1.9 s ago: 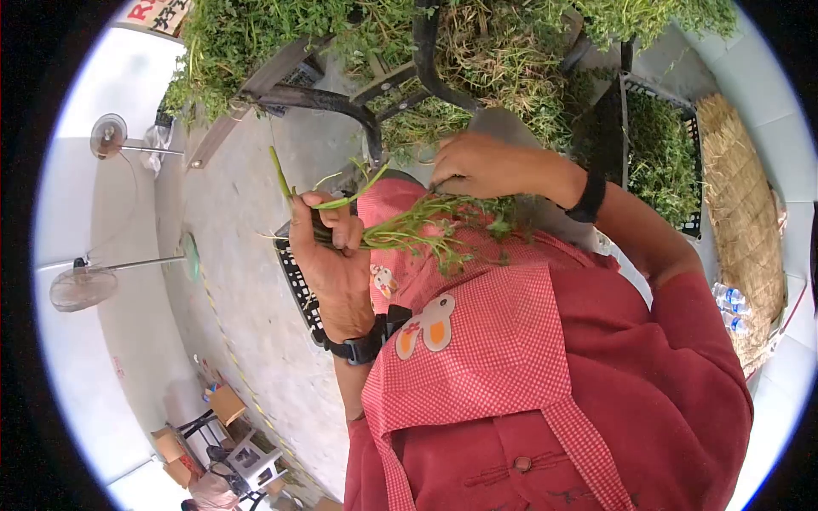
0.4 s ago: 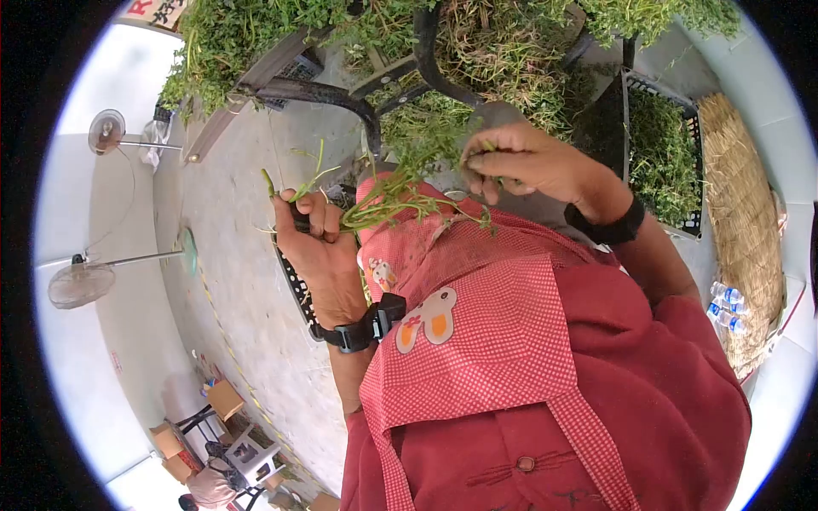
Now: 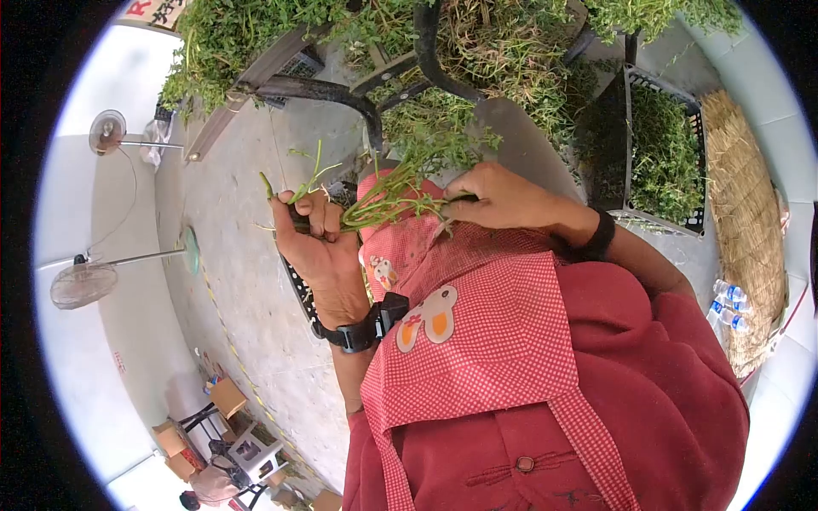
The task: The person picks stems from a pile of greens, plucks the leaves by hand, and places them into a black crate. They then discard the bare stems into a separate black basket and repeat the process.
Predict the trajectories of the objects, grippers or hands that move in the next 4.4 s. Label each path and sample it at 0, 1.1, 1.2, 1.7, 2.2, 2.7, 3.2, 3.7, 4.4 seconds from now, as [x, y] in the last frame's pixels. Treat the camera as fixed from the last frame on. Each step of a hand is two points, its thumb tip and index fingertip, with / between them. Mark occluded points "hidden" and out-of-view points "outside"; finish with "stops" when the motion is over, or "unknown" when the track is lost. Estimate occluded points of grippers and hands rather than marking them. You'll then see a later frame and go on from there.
bunch of green stems: [377, 207] [382, 207] [379, 208] [378, 191] [378, 210] [390, 208] [405, 211] [399, 210] [387, 212]
handful of green leaves: [463, 198] [452, 196] [477, 221] [471, 173] hidden hidden hidden hidden hidden
handful of green leaves: hidden hidden hidden hidden hidden hidden hidden [538, 91] [461, 203]
left hand: [274, 197]/[290, 200] [283, 196]/[302, 198] [276, 202]/[295, 202] [325, 190]/[351, 197] [269, 203]/[293, 212] [268, 196]/[296, 229] [295, 186]/[322, 223] [280, 198]/[305, 229] [276, 201]/[306, 231]
right hand: [448, 217]/[452, 209] [444, 223]/[442, 232] [471, 246]/[462, 249] [421, 140]/[433, 184] [600, 78]/[602, 68] [476, 125]/[460, 110] [441, 162]/[454, 156] [535, 69]/[513, 79] [434, 231]/[452, 225]

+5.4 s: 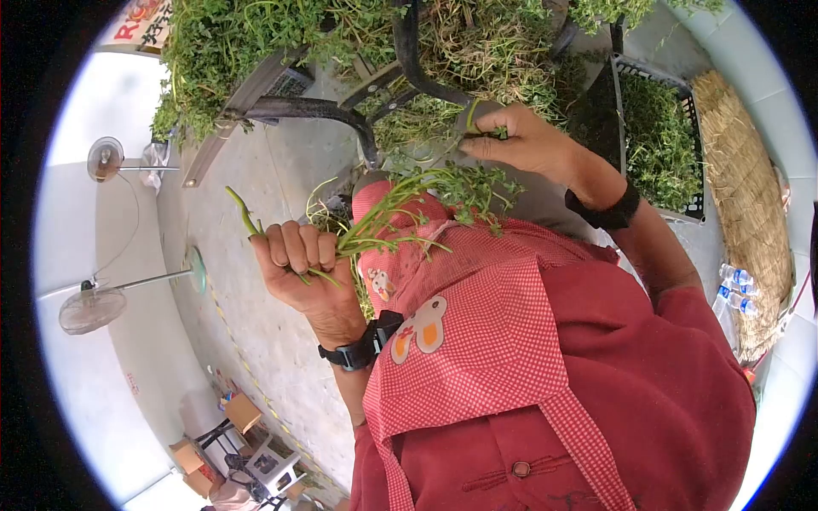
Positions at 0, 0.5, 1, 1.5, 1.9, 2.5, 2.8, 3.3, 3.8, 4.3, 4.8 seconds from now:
bunch of green stems: [371, 227] [376, 228] [348, 222] [354, 223] [369, 221] [380, 224] [362, 222] [366, 220] [379, 215] [391, 215] [373, 222]
handful of green leaves: [492, 130] [471, 164] [527, 110] [481, 126] [456, 158] [494, 114] [503, 135] [470, 161] [462, 156] [465, 152] [476, 164]
left hand: [253, 233]/[282, 265] [259, 231]/[288, 261] [240, 245]/[272, 269] [239, 248]/[272, 273] [251, 238]/[282, 262] [260, 233]/[291, 264] [252, 236]/[282, 264] [256, 236]/[283, 264] [267, 224]/[295, 253] [274, 228]/[305, 254] [258, 240]/[282, 262]
right hand: [463, 150]/[462, 147] [454, 186]/[455, 174] [498, 102]/[498, 121] [454, 141]/[469, 145] [440, 179]/[445, 160] [478, 124]/[483, 123] [481, 134]/[480, 141] [453, 183]/[461, 163] [454, 164]/[465, 160] [458, 160]/[465, 155] [465, 169]/[471, 166]

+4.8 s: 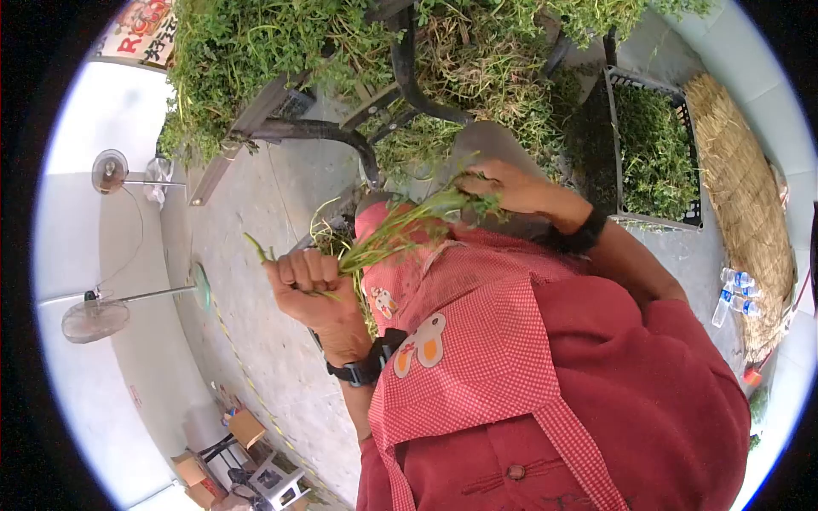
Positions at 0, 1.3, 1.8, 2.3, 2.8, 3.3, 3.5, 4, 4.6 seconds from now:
bunch of green stems: [376, 243] [361, 246] [346, 250] [355, 244] [370, 252] [391, 245] [392, 247] [340, 253] [360, 254]
handful of green leaves: [473, 185] [444, 160] [606, 80] hidden hidden hidden hidden hidden hidden
left hand: [266, 260]/[290, 282] [256, 260]/[286, 287] [252, 266]/[277, 294] [256, 259]/[282, 283] [264, 260]/[291, 285] [289, 238]/[315, 271] [292, 232]/[316, 267] [254, 265]/[270, 295] [267, 255]/[287, 285]
right hand: [463, 190]/[468, 187] [422, 172]/[419, 160] [606, 95]/[598, 83] [588, 101]/[580, 96] [411, 231]/[401, 213] [431, 194]/[417, 174] [445, 193]/[438, 179] [470, 147]/[465, 159] [407, 210]/[408, 211]

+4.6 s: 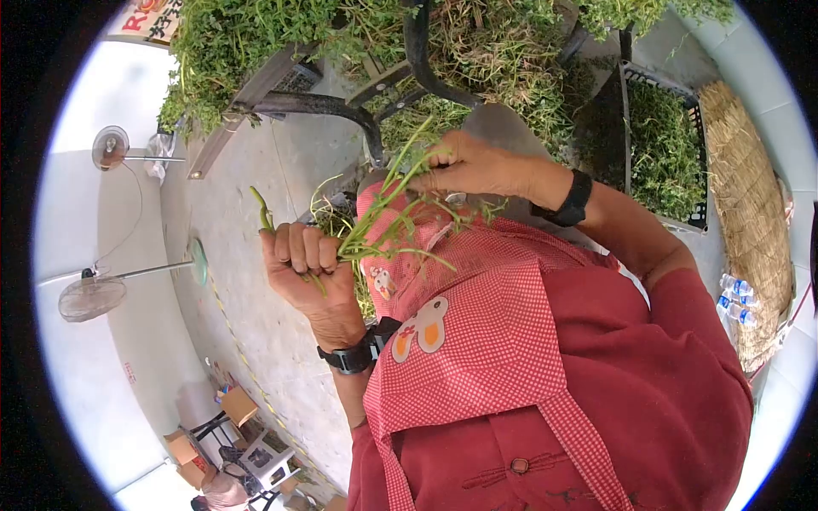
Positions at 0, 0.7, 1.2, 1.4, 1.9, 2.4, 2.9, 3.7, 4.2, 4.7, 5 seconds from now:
bunch of green stems: [362, 231] [340, 233] [353, 233] [361, 232] [366, 231] [358, 234] [363, 232] [349, 229] [360, 231] [364, 231] [373, 228]
handful of green leaves: [478, 144] [472, 148] [444, 188] [443, 190] [447, 203] [506, 145] [470, 173] [486, 173] [451, 190] [466, 208] [451, 201]
left hand: [264, 229]/[284, 262] [245, 243]/[263, 274] [255, 234]/[275, 266] [260, 232]/[283, 263] [266, 231]/[288, 263] [255, 240]/[281, 268] [260, 241]/[284, 269] [243, 240]/[271, 267] [258, 240]/[284, 268] [262, 237]/[288, 267] [263, 236]/[294, 263]
right hand: [413, 188]/[413, 189] [480, 139]/[476, 157] [426, 210]/[419, 213] [420, 215]/[395, 192] [442, 223]/[454, 214] [494, 125]/[493, 143] [454, 186]/[450, 186] [466, 169]/[463, 187] [438, 206]/[447, 216] [440, 206]/[435, 214] [425, 214]/[441, 229]

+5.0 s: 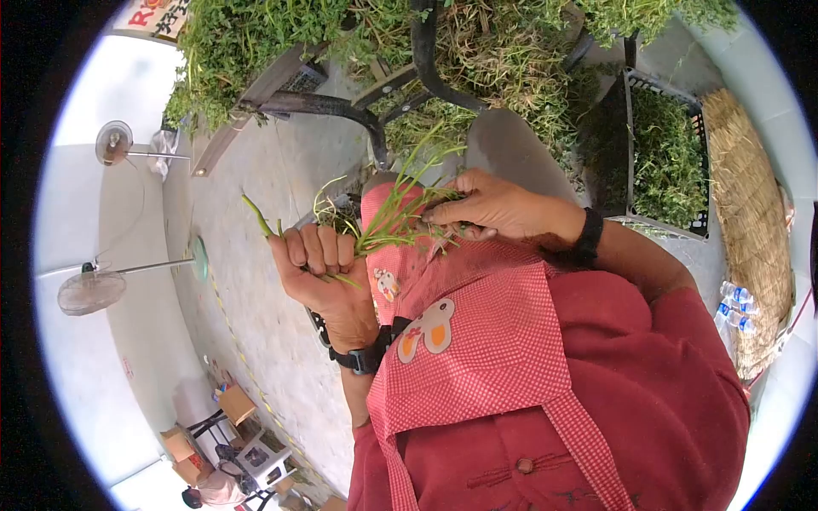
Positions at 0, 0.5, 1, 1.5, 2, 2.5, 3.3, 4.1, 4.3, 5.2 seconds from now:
bunch of green stems: [380, 230] [372, 233] [368, 229] [375, 230] [371, 238] [374, 235] [381, 239] [383, 245] [363, 256] [198, 318]
handful of green leaves: [458, 204] [524, 151] [493, 180] [473, 196] hidden hidden hidden hidden hidden hidden
left hand: [269, 235]/[300, 262] [266, 234]/[292, 265] [272, 228]/[291, 262] [279, 228]/[298, 259] [275, 230]/[297, 261] [269, 233]/[298, 263] [279, 230]/[310, 259] [290, 226]/[321, 253] [299, 230]/[326, 246] [186, 300]/[193, 294]
right hand: [431, 217]/[447, 233] [503, 127]/[506, 140] [463, 188]/[465, 200] [453, 219]/[452, 219] [626, 94]/[630, 87] [542, 110]/[537, 119] [496, 112]/[493, 124] [498, 142]/[490, 135] [629, 90]/[633, 78] [487, 164]/[486, 157]

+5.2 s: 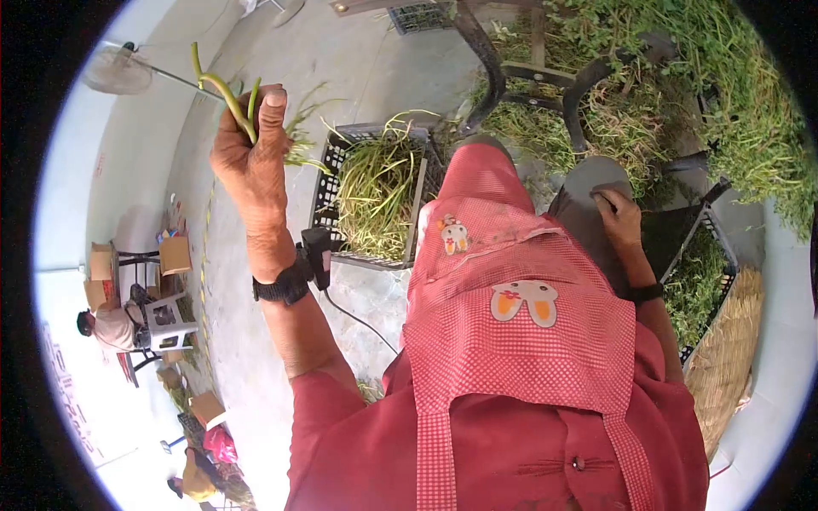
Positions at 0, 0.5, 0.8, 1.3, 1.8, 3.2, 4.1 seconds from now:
bunch of green stems: [268, 125] [372, 178] hidden hidden hidden hidden hidden
leafy green sprig: hidden hidden hidden hidden hidden [726, 88] [596, 136]
left hand: [279, 91]/[281, 95] [371, 193]/[349, 174] [435, 241]/[434, 230] [431, 248]/[436, 236] [440, 183]/[434, 186] [491, 193]/[473, 191] [550, 125]/[562, 136]
right hand: [598, 199]/[598, 193] [600, 201]/[601, 195] [600, 200]/[601, 195] [610, 195]/[613, 185] [675, 148]/[675, 140] [723, 113]/[721, 115] [631, 183]/[636, 153]

